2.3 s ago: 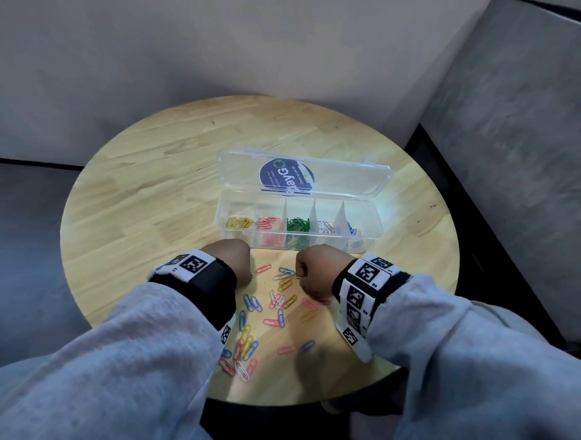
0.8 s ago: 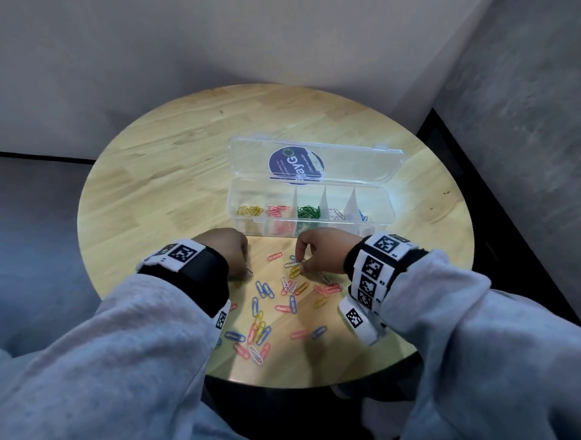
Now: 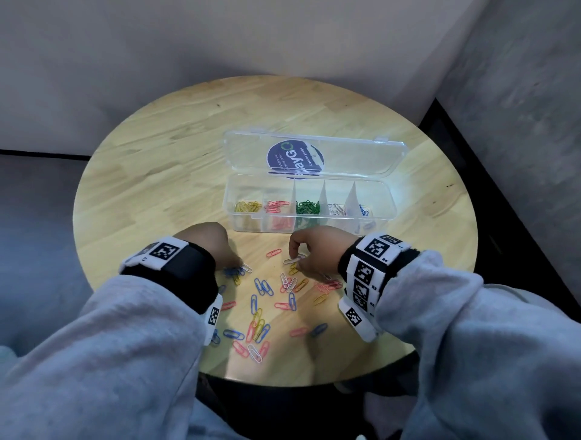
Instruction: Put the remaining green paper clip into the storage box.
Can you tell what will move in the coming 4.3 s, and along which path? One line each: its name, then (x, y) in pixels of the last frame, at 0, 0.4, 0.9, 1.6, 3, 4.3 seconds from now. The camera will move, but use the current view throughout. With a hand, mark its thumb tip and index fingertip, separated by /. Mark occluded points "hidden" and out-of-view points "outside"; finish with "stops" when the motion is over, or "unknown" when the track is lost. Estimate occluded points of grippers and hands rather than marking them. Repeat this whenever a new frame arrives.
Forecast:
left hand: (240, 262)/(221, 258) (231, 264)/(232, 262) (240, 275)/(238, 264) (236, 265)/(234, 263) (248, 272)/(252, 264) (206, 236)/(218, 241)
right hand: (299, 262)/(294, 257) (306, 270)/(300, 266) (303, 267)/(310, 262) (311, 253)/(300, 260) (292, 283)/(291, 281) (297, 254)/(303, 257)

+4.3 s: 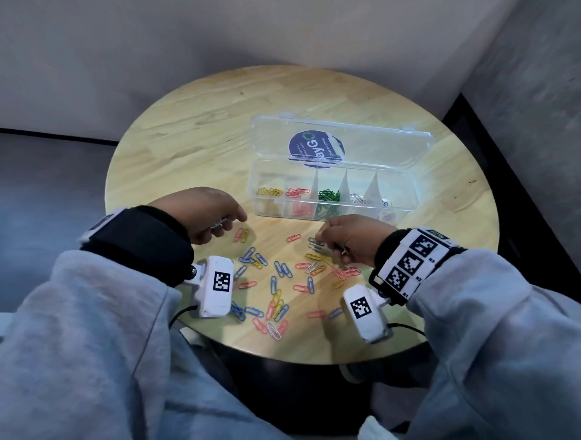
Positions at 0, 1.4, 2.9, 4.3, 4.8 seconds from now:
bunch of white paper clips: (218, 224) (256, 240) (244, 214) hidden (311, 233)
left hand: (232, 217)/(243, 222) (268, 237)/(261, 228) (250, 202)/(261, 201) (317, 270)/(315, 267) (319, 228)/(322, 222)
right hand: (317, 240)/(324, 243) (332, 248)/(335, 242) (303, 311)/(300, 312) (371, 248)/(374, 238) (367, 250)/(367, 247)

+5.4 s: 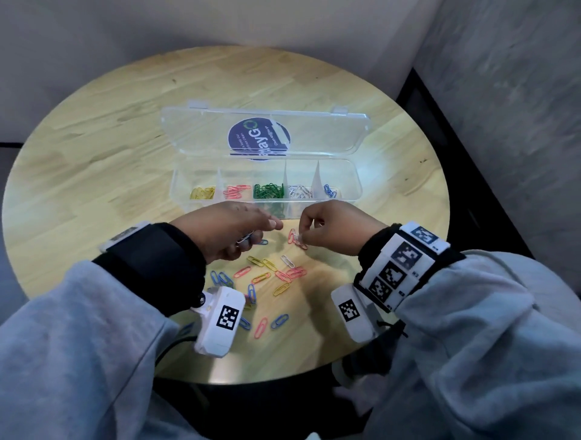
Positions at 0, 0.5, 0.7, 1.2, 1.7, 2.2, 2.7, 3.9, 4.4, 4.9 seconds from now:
bunch of white paper clips: (244, 239) hidden hidden hidden hidden (274, 250) hidden hidden hidden hidden
left hand: (273, 224)/(282, 227) (276, 221)/(287, 226) (283, 245)/(293, 240) (286, 269)/(289, 264) (285, 269)/(280, 262) (285, 244)/(288, 242) (314, 227)/(307, 224) (312, 238)/(312, 237) (317, 239)/(315, 234) (316, 246)/(311, 242)
right hand: (302, 235)/(303, 237) (316, 234)/(313, 240) (324, 231)/(328, 232) (345, 250)/(346, 254) (353, 237)/(359, 240) (355, 236)/(347, 239) (344, 248)/(350, 242) (350, 242)/(359, 239) (355, 233)/(362, 229) (361, 208)/(372, 203)

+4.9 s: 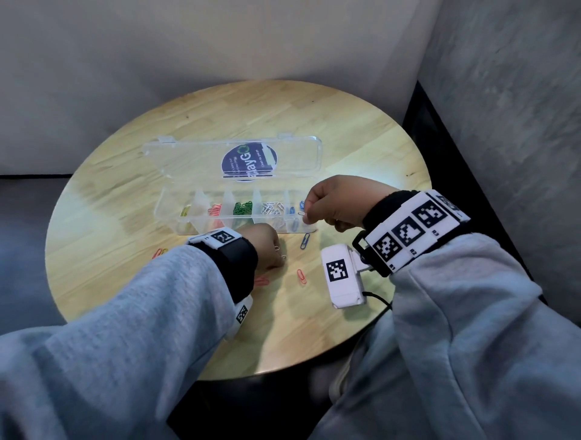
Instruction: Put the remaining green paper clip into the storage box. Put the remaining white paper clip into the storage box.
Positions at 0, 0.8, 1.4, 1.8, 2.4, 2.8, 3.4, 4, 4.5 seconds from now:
bunch of white paper clips: hidden (332, 210) (316, 202) (297, 197) (273, 210) stops
left hand: (281, 259)/(275, 255) (287, 212)/(273, 220) (294, 257)/(298, 252) (281, 263)/(273, 263) (270, 194)/(265, 196) (278, 195)/(284, 192) (248, 247)/(270, 235) (246, 247)/(250, 251) (253, 254)/(255, 252)
right hand: (304, 223)/(310, 218) (312, 203)/(301, 196) (315, 195)/(301, 190) (294, 184)/(285, 181) (290, 183)/(275, 185) (313, 245)/(316, 250) (306, 275)/(314, 277) (306, 272)/(305, 273) (295, 257)/(289, 263)

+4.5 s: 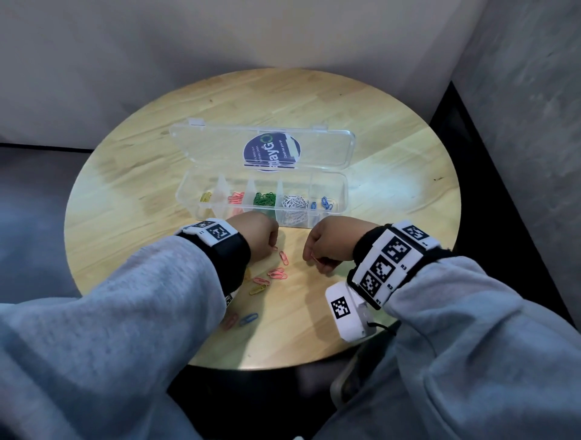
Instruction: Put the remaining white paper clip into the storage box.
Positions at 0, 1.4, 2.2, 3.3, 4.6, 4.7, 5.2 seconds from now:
bunch of pink paper clips: hidden hidden hidden (235, 258) (198, 260) (196, 256) (202, 211)
bunch of pink paper clips: hidden hidden hidden (298, 252) hidden hidden (280, 211)
left hand: (272, 247)/(273, 245) (246, 247)/(247, 250) (266, 282)/(263, 279) (230, 255)/(248, 265) (202, 254)/(210, 253) (200, 249)/(210, 251) (194, 175)/(211, 190)
right hand: (316, 254)/(311, 260) (279, 266)/(283, 265) (294, 269)/(295, 268) (276, 243)/(282, 246) (268, 249)/(279, 255) (268, 249)/(279, 254) (277, 196)/(258, 198)

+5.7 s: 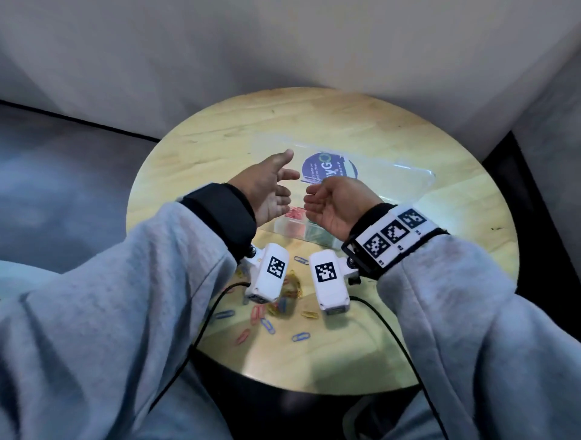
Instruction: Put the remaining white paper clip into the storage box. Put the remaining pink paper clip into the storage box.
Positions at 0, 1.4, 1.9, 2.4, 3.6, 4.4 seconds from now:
bunch of yellow paper clips: (291, 286) hidden hidden hidden (278, 267) hidden
yellow paper clip: (310, 315) (310, 315) (311, 304) (312, 299) (341, 291) hidden
left hand: (295, 153)/(306, 178) (273, 305)/(281, 284) (282, 308)/(288, 284) (288, 299)/(290, 282) (294, 259)/(300, 254) (295, 294)/(294, 287)
right hand: (315, 198)/(309, 189) (311, 310)/(309, 288) (317, 303)/(313, 287) (313, 299)/(318, 292) (337, 276)/(332, 286) (331, 308)/(334, 304)

